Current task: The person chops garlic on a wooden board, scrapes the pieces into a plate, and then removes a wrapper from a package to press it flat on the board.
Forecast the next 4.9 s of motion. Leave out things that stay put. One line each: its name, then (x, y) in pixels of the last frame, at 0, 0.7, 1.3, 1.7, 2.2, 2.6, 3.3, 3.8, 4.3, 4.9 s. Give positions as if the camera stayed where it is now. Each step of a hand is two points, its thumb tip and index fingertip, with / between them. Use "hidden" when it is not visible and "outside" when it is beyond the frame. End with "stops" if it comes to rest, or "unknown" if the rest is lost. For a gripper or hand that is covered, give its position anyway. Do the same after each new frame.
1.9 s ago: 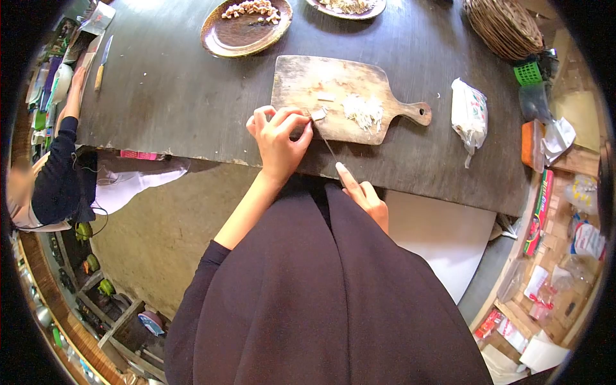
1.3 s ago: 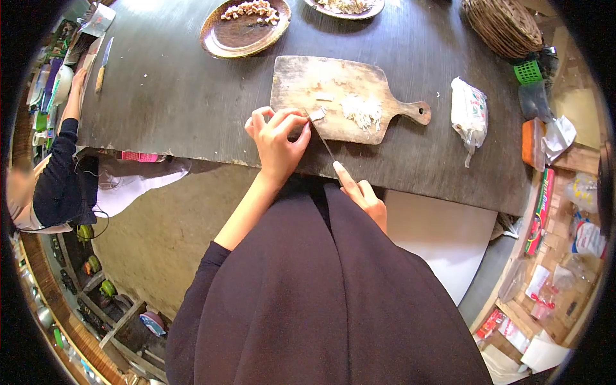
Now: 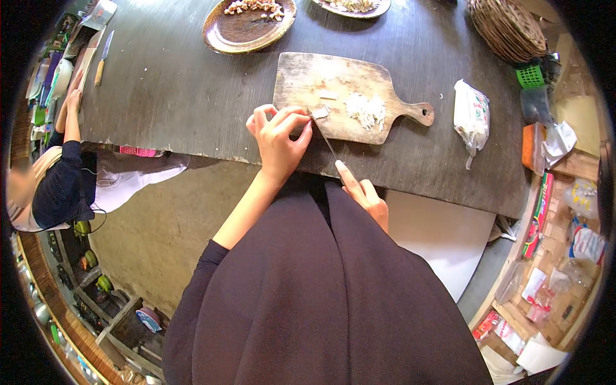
kitchen knife with dark handle: (332, 151) (331, 149) (330, 151) (330, 149) (332, 150) (332, 152) (340, 148) (357, 148) (352, 155) (363, 142)
pale garlic strip: (328, 95) (328, 95) (328, 95) (328, 95) (328, 95) (328, 95) (328, 95) (328, 95) (327, 97) (309, 105)
left hand: (308, 125)/(306, 122) (306, 126)/(306, 122) (306, 126)/(305, 123) (306, 126)/(305, 123) (306, 126)/(305, 123) (305, 126)/(304, 123) (305, 124)/(308, 119) (311, 113)/(312, 106) (321, 98)/(320, 90) (301, 103)/(299, 98)
right hand: (345, 191)/(339, 166) (342, 191)/(338, 166) (337, 192)/(336, 164) (339, 189)/(337, 161) (339, 190)/(337, 162) (346, 195)/(340, 180) (346, 187)/(347, 160) (361, 186)/(365, 159) (360, 191)/(363, 165) (372, 176)/(372, 151)

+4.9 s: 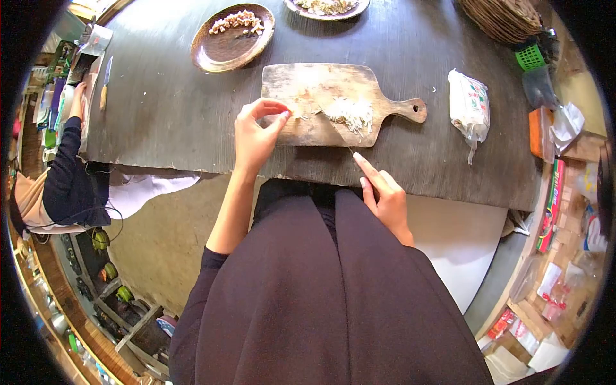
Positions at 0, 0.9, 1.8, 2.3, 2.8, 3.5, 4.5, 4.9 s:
kitchen knife with dark handle: (348, 146) (336, 152) (341, 146) (341, 144) (336, 147) (336, 151) (332, 150) (327, 152)
pale garlic strip: (294, 115) (298, 126) (296, 125) (289, 122) stops
left hand: (285, 114)/(283, 110) (282, 133)/(277, 131) (298, 132)/(289, 125) (284, 129)/(278, 121) (289, 124)/(282, 120) (284, 130)/(278, 122) (289, 127)/(287, 119) (291, 128)/(292, 121)
right hand: (362, 180)/(357, 155) (355, 182)/(349, 156) (361, 176)/(351, 151) (363, 174)/(353, 149) (359, 177)/(347, 152) (359, 180)/(349, 154) (352, 184)/(343, 155) (345, 186)/(337, 161)

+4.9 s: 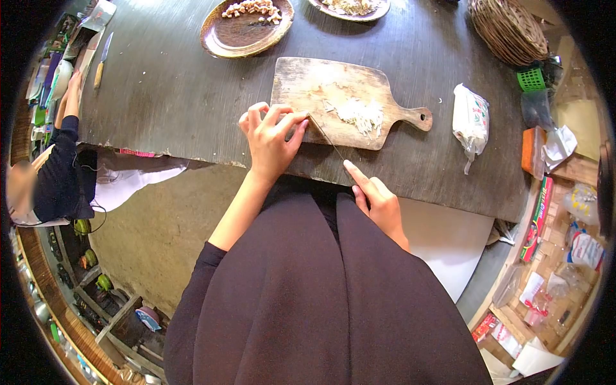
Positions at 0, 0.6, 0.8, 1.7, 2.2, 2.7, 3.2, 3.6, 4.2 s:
kitchen knife with dark handle: (338, 152) (330, 152) stops
right hand: (352, 188)/(348, 162) (345, 189)/(338, 164) (339, 187)/(337, 162) stops

